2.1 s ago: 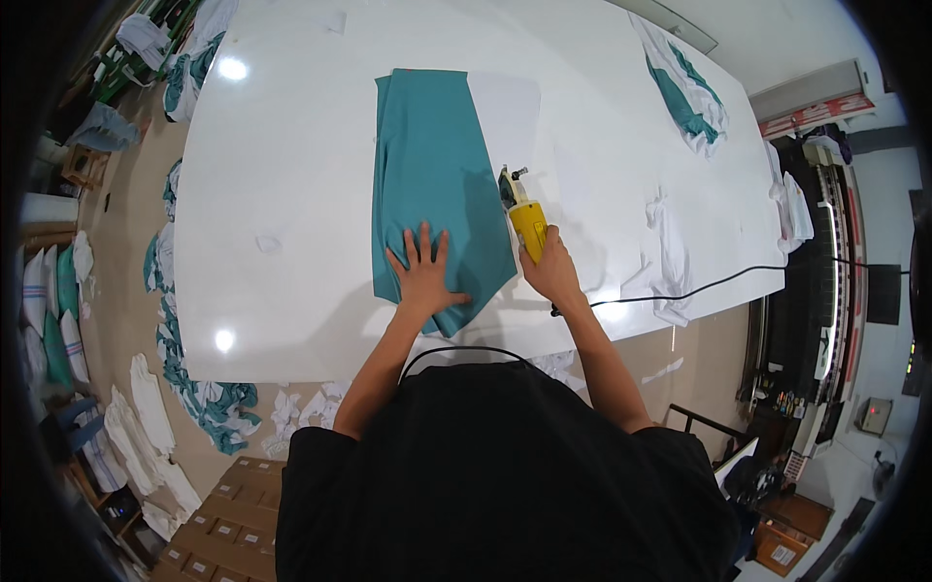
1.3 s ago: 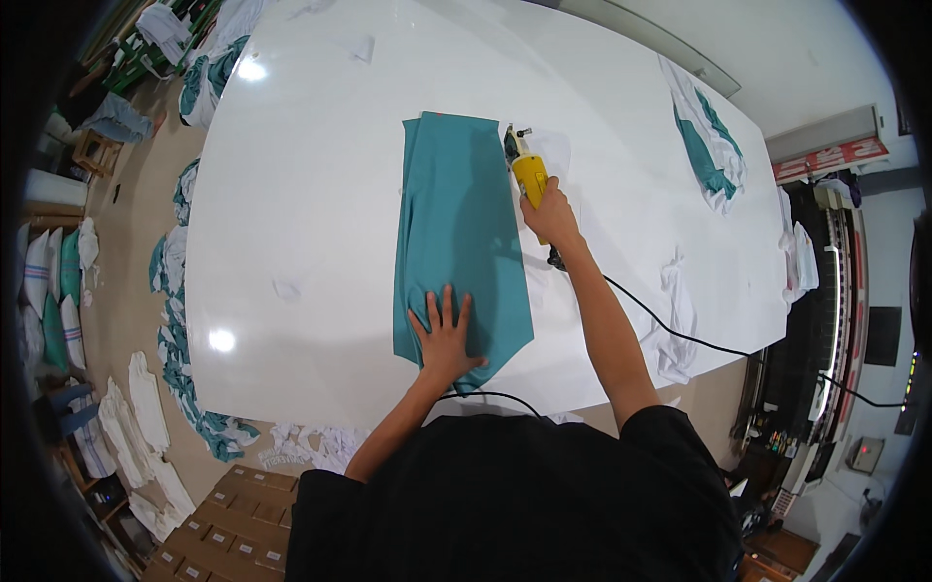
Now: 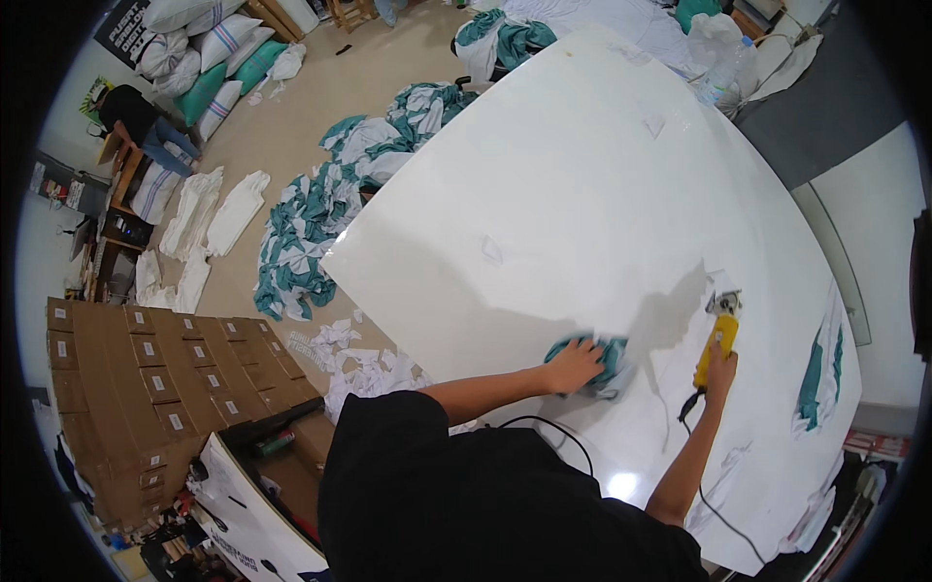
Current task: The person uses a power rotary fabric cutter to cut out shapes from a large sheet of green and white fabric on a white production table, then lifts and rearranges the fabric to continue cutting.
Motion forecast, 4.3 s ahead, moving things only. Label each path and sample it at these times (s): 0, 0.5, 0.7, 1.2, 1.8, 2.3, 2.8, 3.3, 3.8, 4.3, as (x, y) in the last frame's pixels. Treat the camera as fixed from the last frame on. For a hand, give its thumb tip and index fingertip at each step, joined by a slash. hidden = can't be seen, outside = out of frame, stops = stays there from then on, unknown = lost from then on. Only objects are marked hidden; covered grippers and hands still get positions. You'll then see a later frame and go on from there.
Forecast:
yellow rotary fabric cutter: (719, 340) (706, 441) (693, 480) (668, 543) (702, 494) (704, 493) (733, 495) (724, 493) stops
bunch of white fabric scraps: (721, 487) (721, 487) (721, 487) (703, 473) (651, 509) (651, 509) hidden hidden hidden hidden
large teal and white fabric sheet: (811, 378) (811, 378) (811, 378) (811, 378) (814, 374) (818, 377) (855, 243) (699, 233) (607, 288) (601, 279)
left hand: (580, 376)/(591, 365) (518, 242)/(486, 219) (614, 292)/(599, 257) (640, 472)/(655, 475) (774, 383)/(790, 374) (818, 342)/(816, 340) unknown
right hand: (716, 338)/(718, 349) (697, 446)/(693, 452) (684, 480)/(677, 484) (668, 541)/(658, 545) (702, 496)/(693, 496) (703, 494)/(694, 496) (735, 457)/(741, 471) (746, 377)/(746, 373) (693, 411)/(697, 410) (620, 287)/(628, 283)

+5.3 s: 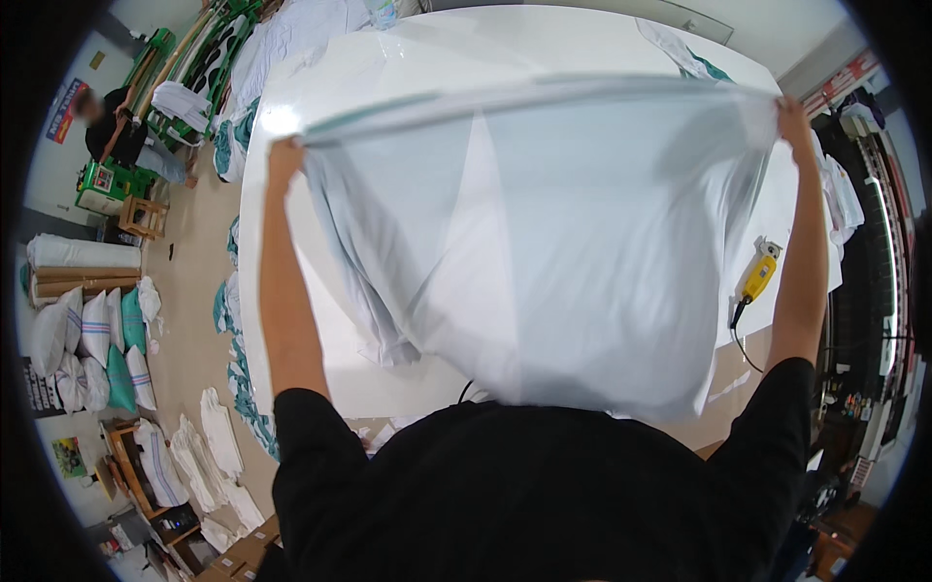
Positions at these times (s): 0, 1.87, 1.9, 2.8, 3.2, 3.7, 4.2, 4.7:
yellow rotary fabric cutter: (764, 281) (764, 281) (764, 281) (763, 277) (758, 279) (750, 326) (641, 357) (604, 324)
large teal and white fabric sheet: (532, 233) (553, 208) (553, 207) (560, 212) stops
left hand: (305, 143)/(305, 133) (385, 294)/(341, 271) (385, 295)/(340, 272) (410, 307)/(361, 287) (558, 300)/(531, 258) (578, 301)/(561, 260) (526, 334)/(509, 303) (494, 352)/(476, 319)
right hand: (787, 102)/(788, 98) (665, 278)/(673, 261) (665, 278)/(673, 262) (758, 280)/(769, 291) (757, 273)/(749, 284) (746, 326)/(741, 328) (633, 380)/(654, 363) (600, 346)/(620, 332)

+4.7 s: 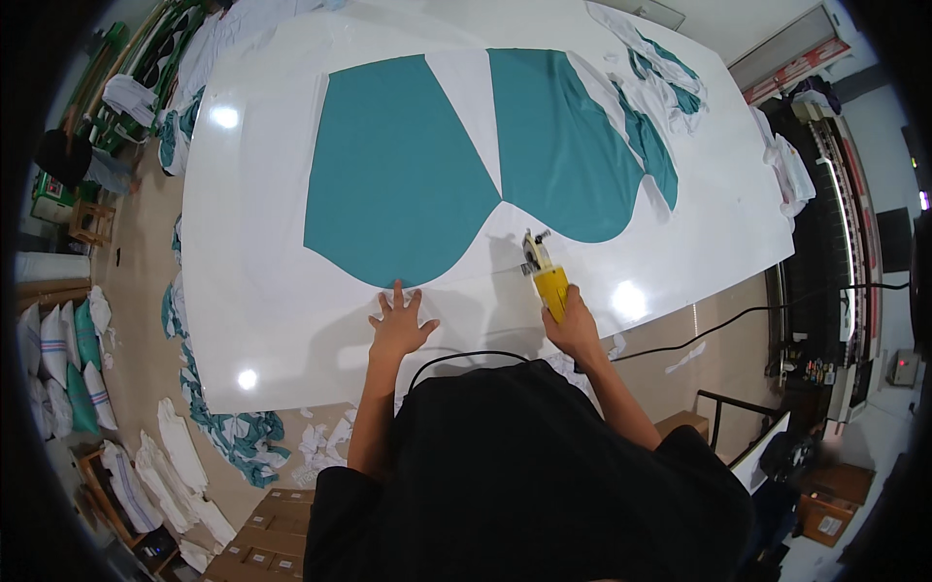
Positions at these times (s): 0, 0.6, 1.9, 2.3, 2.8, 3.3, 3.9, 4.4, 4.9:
yellow rotary fabric cutter: (550, 285) (529, 222) (474, 111) (457, 83) (444, 63) (440, 55) (575, 136) (683, 253) (661, 241)
large teal and white fabric sheet: (499, 182) (499, 182) (499, 182) (499, 182) (499, 182) (499, 182) (616, 150) (629, 184) (629, 184)
wide curved teal fabric panel: hidden hidden hidden hidden hidden hidden (369, 224) (407, 201) (446, 179)
right hand: (548, 309)/(568, 293) (529, 247)/(550, 233) (479, 135)/(499, 122) (461, 106)/(482, 94) (448, 82)/(470, 68) (439, 74)/(465, 61) (573, 150)/(586, 148) (678, 266)/(677, 265) (656, 259)/(658, 257)

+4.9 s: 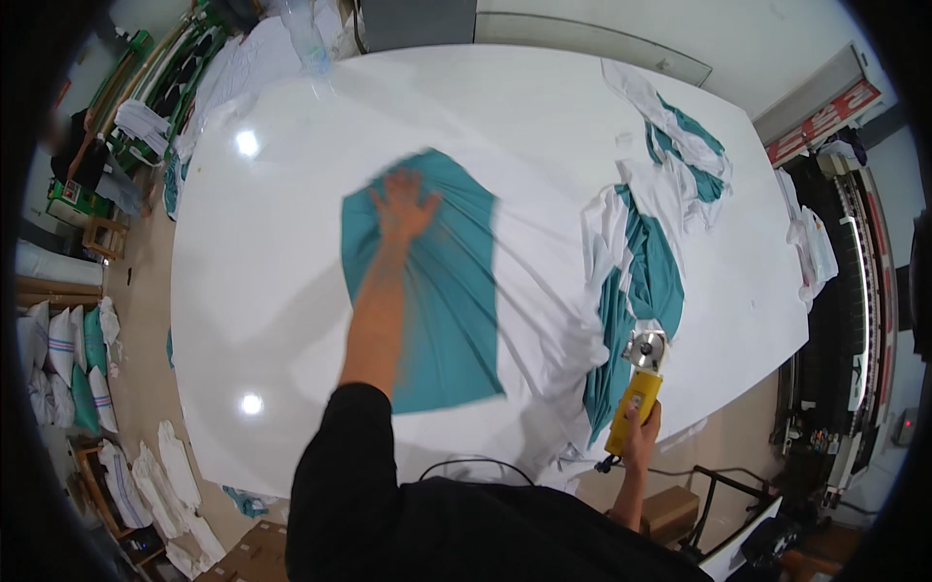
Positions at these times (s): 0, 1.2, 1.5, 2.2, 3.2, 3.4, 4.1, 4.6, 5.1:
yellow rotary fabric cutter: (638, 396) (493, 454) (470, 436) (462, 432) (431, 376) (422, 349) (388, 258) (369, 184) (460, 254)
wide curved teal fabric panel: (425, 284) (332, 329) (333, 327) (333, 327) (333, 327) (333, 327) (333, 327) (333, 327) (308, 372)
white fabric offcut strip: hidden hidden hidden hidden hidden hidden (449, 267) (449, 267) (447, 309)
left hand: (432, 197)/(409, 174) (362, 442)/(320, 384) (363, 439)/(322, 380) unknown
right hand: (633, 405)/(639, 397) (498, 476)/(515, 453) (476, 459)/(492, 434) (466, 455)/(483, 432) (433, 400)/(452, 381) (422, 373)/(443, 353) (387, 284)/(410, 262) (364, 206)/(391, 183) (450, 273)/(474, 254)

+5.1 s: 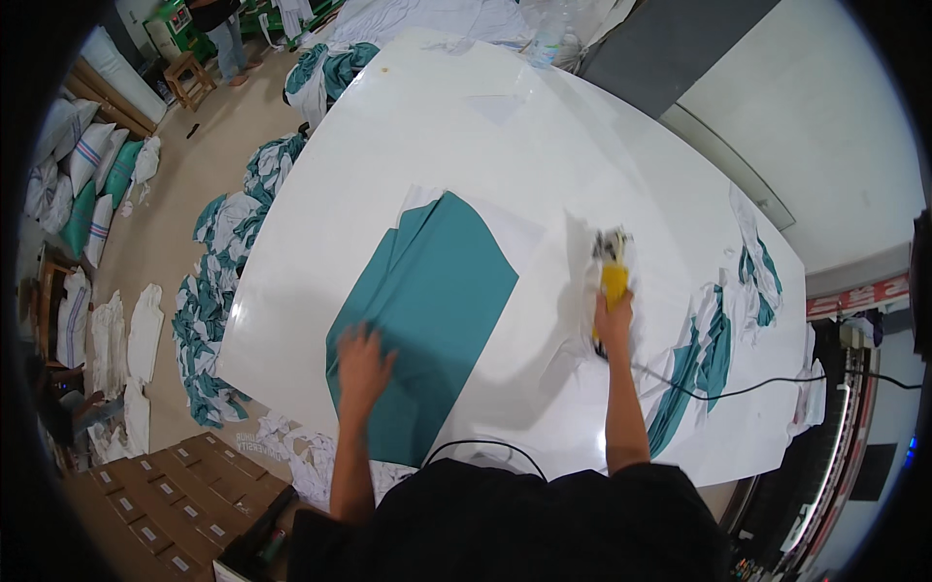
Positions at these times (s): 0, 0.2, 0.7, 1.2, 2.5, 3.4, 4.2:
yellow rotary fabric cutter: (613, 282) (631, 387) (619, 446) (570, 457) (570, 424) (589, 359) (585, 321)
wide curved teal fabric panel: (422, 320) (412, 316) (449, 326) (460, 356) stops
white fabric offcut strip: (582, 320) (646, 396) (635, 423) stops
left hand: (393, 355)/(375, 331) (482, 262)/(460, 233) (533, 364)/(529, 322) (443, 432)/(412, 376) (439, 439)/(411, 382) stops
right hand: (600, 294)/(621, 287) (623, 400)/(641, 392) (610, 459)/(624, 449) (564, 475)/(589, 460) (560, 443)/(583, 433) (582, 382)/(603, 370) (587, 347)/(602, 327)

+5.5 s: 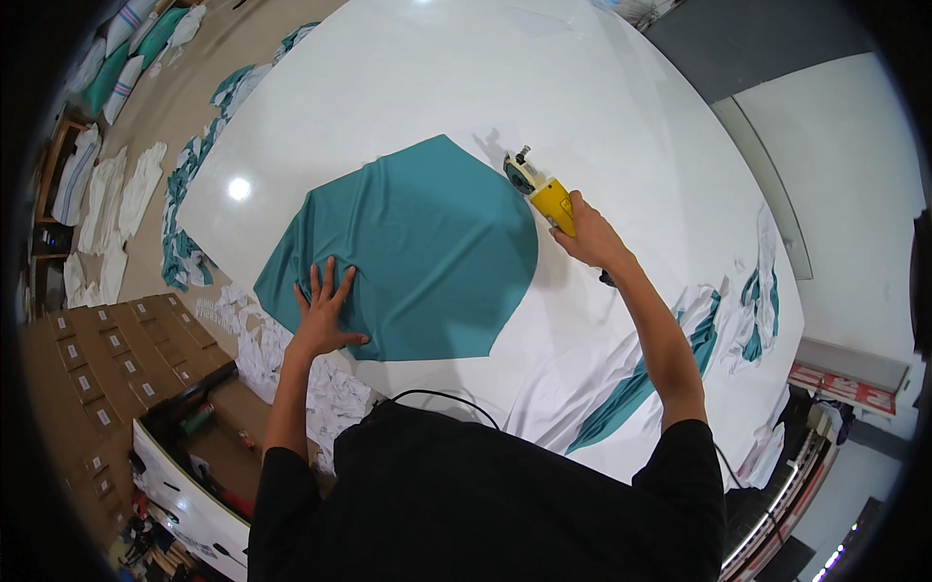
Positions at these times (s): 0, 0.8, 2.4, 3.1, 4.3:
yellow rotary fabric cutter: (549, 201) (516, 166) (573, 332) (563, 470) (629, 456)
large teal and white fabric sheet: (648, 375) (648, 375) (648, 375) (648, 375) (610, 296)
right hand: (557, 233)/(572, 206) (527, 195)/(539, 168) (564, 343)/(583, 336) (548, 475)/(558, 477) (628, 457)/(620, 458)

